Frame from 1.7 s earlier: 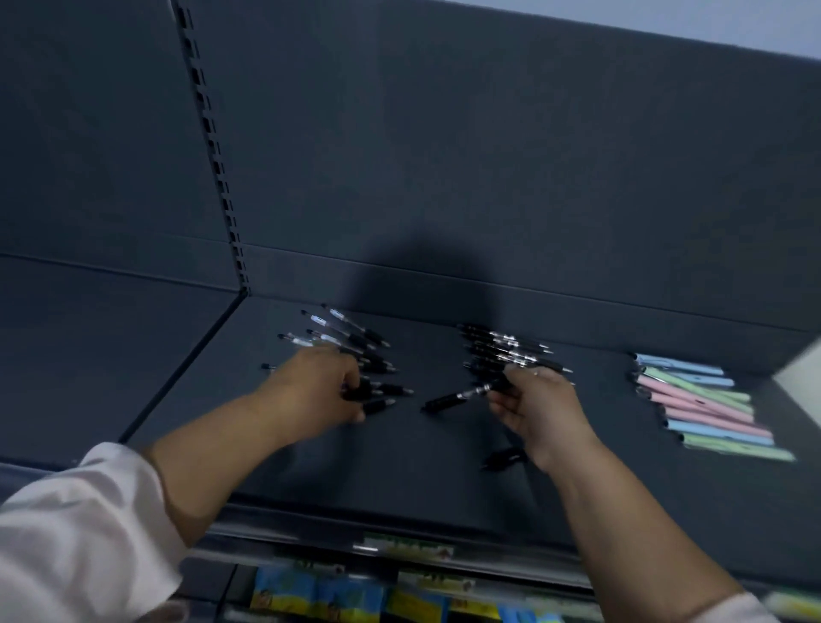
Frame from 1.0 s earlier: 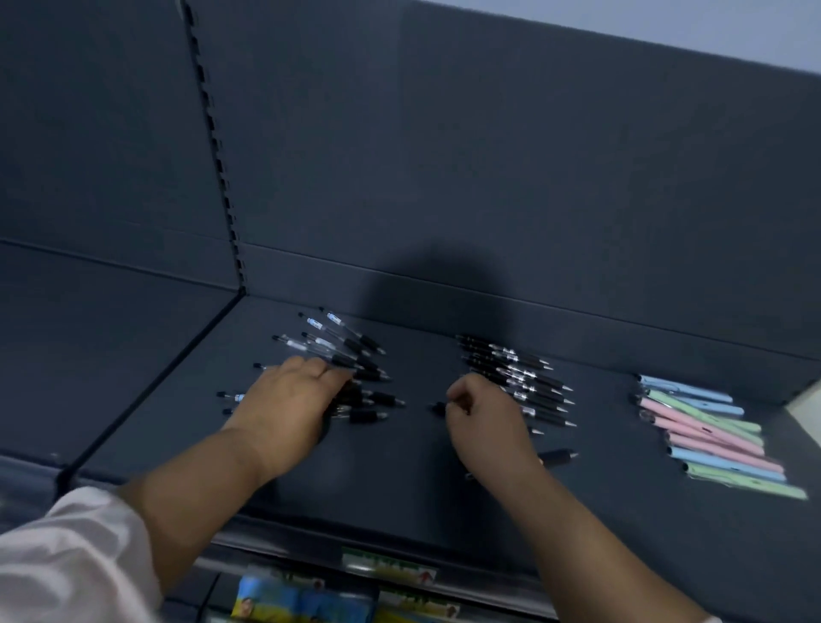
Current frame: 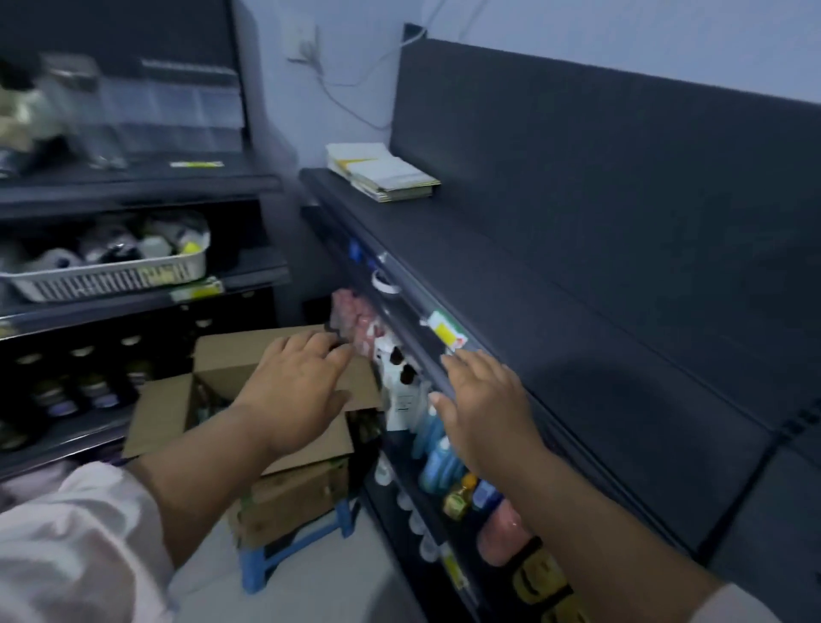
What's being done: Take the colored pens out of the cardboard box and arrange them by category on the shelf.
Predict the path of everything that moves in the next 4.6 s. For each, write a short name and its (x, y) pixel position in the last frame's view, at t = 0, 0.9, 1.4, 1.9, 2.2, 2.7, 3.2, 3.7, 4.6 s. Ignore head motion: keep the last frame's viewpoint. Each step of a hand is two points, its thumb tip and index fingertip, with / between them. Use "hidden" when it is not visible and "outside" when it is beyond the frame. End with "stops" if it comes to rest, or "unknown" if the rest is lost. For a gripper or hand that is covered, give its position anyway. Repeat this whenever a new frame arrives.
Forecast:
bunch of green and blue pens: hidden (238, 417) (238, 417) (246, 422) (240, 394) (239, 345) (260, 295) (283, 310) outside
light blue pen: hidden (288, 420) (288, 420) (278, 429) (280, 399) (278, 355) (294, 308) (337, 335) outside
pair of clear pens with black grips: hidden hidden hidden hidden hidden (278, 361) (292, 321) (335, 328) outside
clear pen with black grip: hidden hidden hidden hidden hidden hidden hidden (347, 295) outside
left hand: (349, 398)/(350, 346) (220, 389)/(215, 371) (227, 435)/(240, 421) (243, 442)/(251, 423) (241, 417)/(242, 406) (255, 352)/(256, 353) (292, 310)/(288, 306) (329, 317)/(327, 316) outside
right hand: (431, 399)/(443, 385) (293, 384)/(285, 365) (292, 431)/(279, 411) (288, 427)/(281, 419) (284, 405)/(280, 399) (275, 351)/(274, 341) (290, 294)/(286, 286) (344, 309)/(344, 295) outside

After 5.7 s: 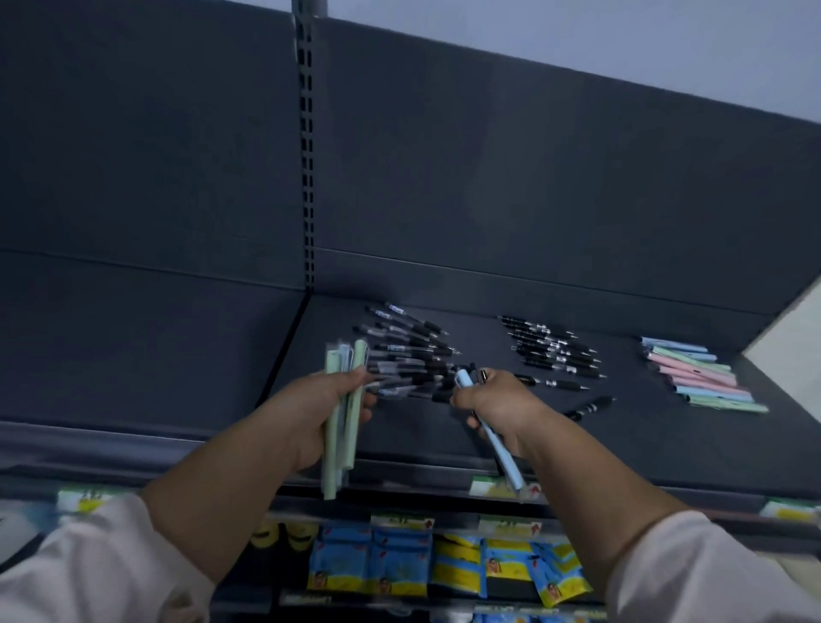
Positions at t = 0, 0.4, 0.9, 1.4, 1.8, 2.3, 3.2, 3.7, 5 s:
bunch of green and blue pens: (343, 414) (371, 397) (472, 358) (541, 347) (635, 380) (664, 370) (706, 380) (734, 398) (734, 398)
light blue pen: (490, 430) (484, 391) (560, 384) (626, 342) (715, 392) (758, 402) stops
pair of clear pens with black grips: (485, 417) (492, 399) (546, 394) (664, 395) (774, 431) (755, 423) (767, 421) (785, 410) (577, 320)
left hand: (370, 367)/(379, 381) (408, 361)/(396, 369) (506, 338)/(490, 337) (559, 321)/(546, 318) (655, 353)/(651, 356) (669, 345)/(678, 343) (676, 360)/(678, 357) (679, 366)/(674, 363) (565, 336)/(571, 347)
right hand: (452, 399)/(460, 392) (464, 354)/(466, 349) (507, 361)/(504, 353) (631, 353)/(647, 349) (744, 387)/(738, 385) (725, 382)/(720, 374) (732, 384)/(729, 374) (757, 368)/(746, 366) (573, 315)/(563, 310)

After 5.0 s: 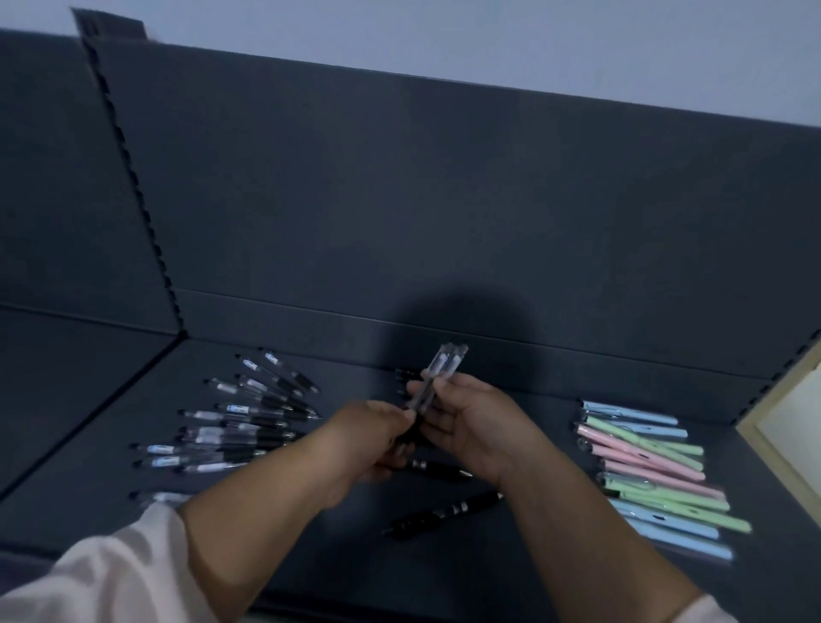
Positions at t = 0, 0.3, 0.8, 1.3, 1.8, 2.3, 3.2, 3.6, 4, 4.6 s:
pair of clear pens with black grips: (431, 389) (388, 392) (255, 417) (234, 408) (206, 430) hidden hidden hidden hidden hidden
left hand: (414, 410)/(419, 426) (362, 422)/(346, 444) (199, 508)/(204, 467) (197, 474)/(204, 440) (130, 501)/(112, 440) outside unknown
right hand: (429, 381)/(415, 374) (379, 379)/(368, 372) (270, 431)/(251, 418) (257, 426)/(234, 409) (193, 442)/(198, 397) outside unknown

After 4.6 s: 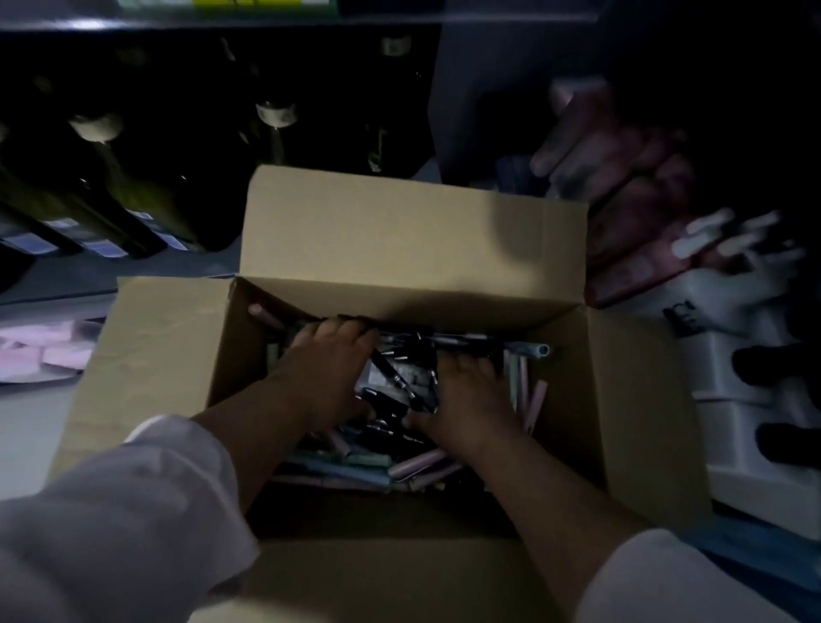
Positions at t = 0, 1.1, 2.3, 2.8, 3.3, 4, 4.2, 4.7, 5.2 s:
bunch of black pens: (387, 417) (407, 439) (508, 370) hidden hidden hidden hidden hidden hidden
pair of black pens: (404, 383) (461, 350) hidden hidden hidden hidden hidden hidden hidden
clear pen with black grip: hidden (430, 377) (573, 407) hidden hidden hidden hidden hidden hidden
left hand: (382, 407)/(383, 319) (401, 455)/(412, 397) (549, 388)/(523, 350) unknown
right hand: (400, 413)/(435, 342) (453, 372)/(449, 351) outside unknown

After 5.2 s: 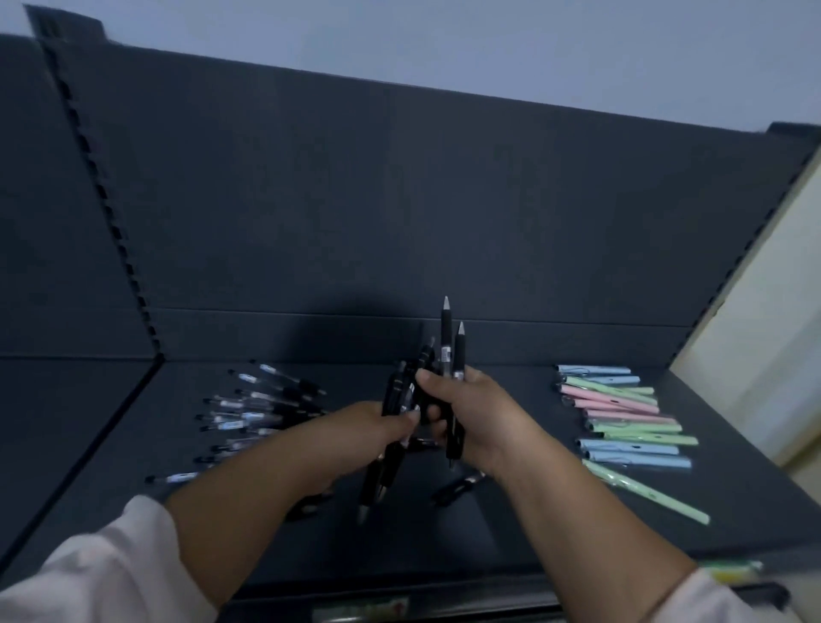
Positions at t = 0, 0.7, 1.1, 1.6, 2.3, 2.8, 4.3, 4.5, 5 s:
bunch of black pens: (391, 430) (472, 435) (477, 432) (477, 432) (477, 432) (477, 432) (477, 432) hidden hidden
pair of black pens: (453, 382) (448, 382) (484, 359) (514, 352) (464, 398) (454, 400) (454, 400) hidden hidden
left hand: (418, 403)/(422, 425) (457, 415)/(464, 430) (471, 375)/(468, 386) (499, 357)/(510, 365) (438, 400)/(436, 393) (477, 483)/(437, 385) outside unknown
right hand: (412, 376)/(422, 376) (462, 404)/(461, 395) (468, 353)/(467, 351) (501, 340)/(509, 343) (514, 400)/(513, 397) (490, 405)/(488, 380) outside/(97, 533) outside unknown

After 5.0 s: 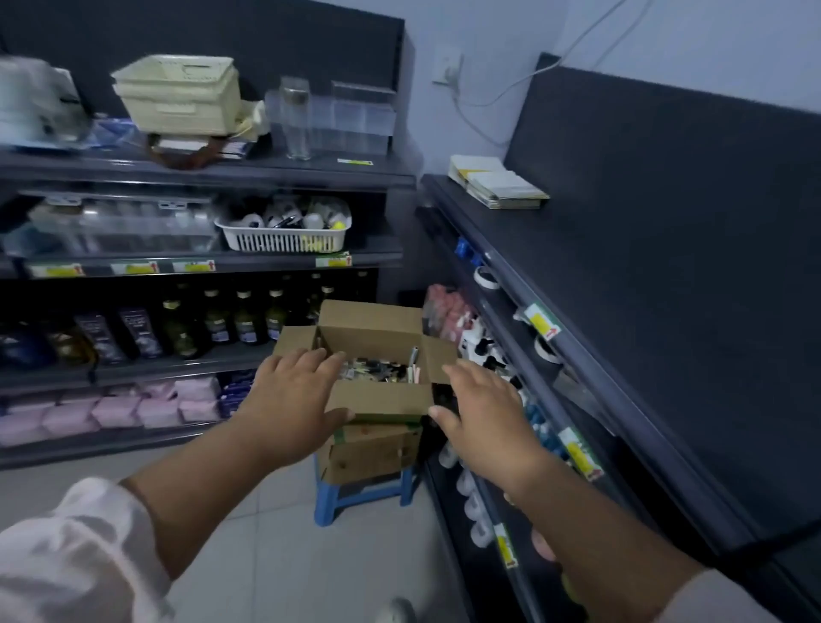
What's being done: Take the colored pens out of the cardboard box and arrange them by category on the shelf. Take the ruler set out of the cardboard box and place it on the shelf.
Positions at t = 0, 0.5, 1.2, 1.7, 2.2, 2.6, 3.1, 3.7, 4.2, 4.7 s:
ruler sets in yellow-topped sleeves: (369, 370) (369, 370) (369, 370) (361, 369) (357, 376) (354, 372) (361, 350) (398, 337) (407, 316) (406, 280)
left hand: (362, 401)/(347, 337) (345, 318)/(332, 289) (349, 352)/(347, 337) (354, 377)/(349, 361) (353, 384)/(345, 375) (351, 384)/(343, 380) (352, 363)/(355, 358) (368, 352)/(360, 335) (371, 314)/(371, 317) (403, 287)/(409, 286)
right hand: (431, 399)/(443, 355) (397, 324)/(402, 303) (380, 352)/(382, 347) (377, 371)/(382, 363) (379, 369)/(383, 361) (382, 365)/(387, 359) (375, 349)/(379, 357) (390, 335)/(392, 334) (400, 313)/(400, 317) (407, 272)/(404, 275)

